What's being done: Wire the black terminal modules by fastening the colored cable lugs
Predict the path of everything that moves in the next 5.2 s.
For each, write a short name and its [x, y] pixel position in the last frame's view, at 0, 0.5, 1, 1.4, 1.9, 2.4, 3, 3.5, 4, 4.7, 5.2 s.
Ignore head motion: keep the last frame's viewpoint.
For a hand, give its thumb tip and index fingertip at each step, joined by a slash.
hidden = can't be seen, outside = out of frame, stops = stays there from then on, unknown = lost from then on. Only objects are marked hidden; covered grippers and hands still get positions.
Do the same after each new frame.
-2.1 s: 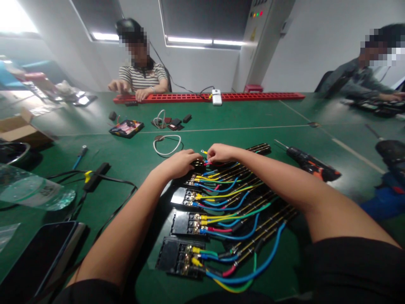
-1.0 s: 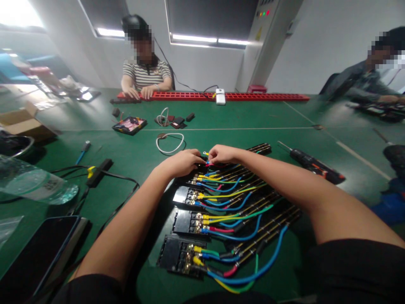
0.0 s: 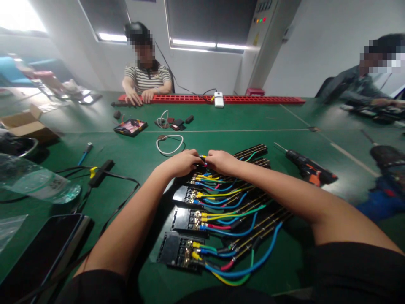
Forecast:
yellow-green cable with yellow lug: [204, 157] [205, 157] [207, 158] [208, 160] stops
small brass screw: hidden hidden hidden hidden hidden hidden hidden hidden [164, 167] [165, 170] [173, 156]
left hand: [195, 167]/[204, 164] [195, 166]/[204, 164] [195, 166]/[203, 164] [194, 165]/[204, 164] [198, 164]/[204, 163] [147, 164]/[154, 161] [157, 172]/[156, 171] [156, 172]/[158, 171] [162, 168]/[165, 170] [160, 174]/[163, 175] [172, 159]/[174, 160]

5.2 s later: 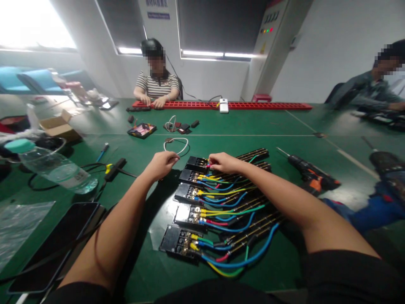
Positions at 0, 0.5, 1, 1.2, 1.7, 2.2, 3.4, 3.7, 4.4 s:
small brass screw: [178, 157] [204, 159] [206, 161] [206, 161] [205, 160] [205, 160] hidden hidden hidden
left hand: [177, 160]/[179, 161] [201, 160]/[204, 160] [205, 162]/[208, 161] [206, 164]/[207, 163] [205, 163]/[204, 163] [206, 164]/[205, 164] [197, 167]/[204, 164] stops

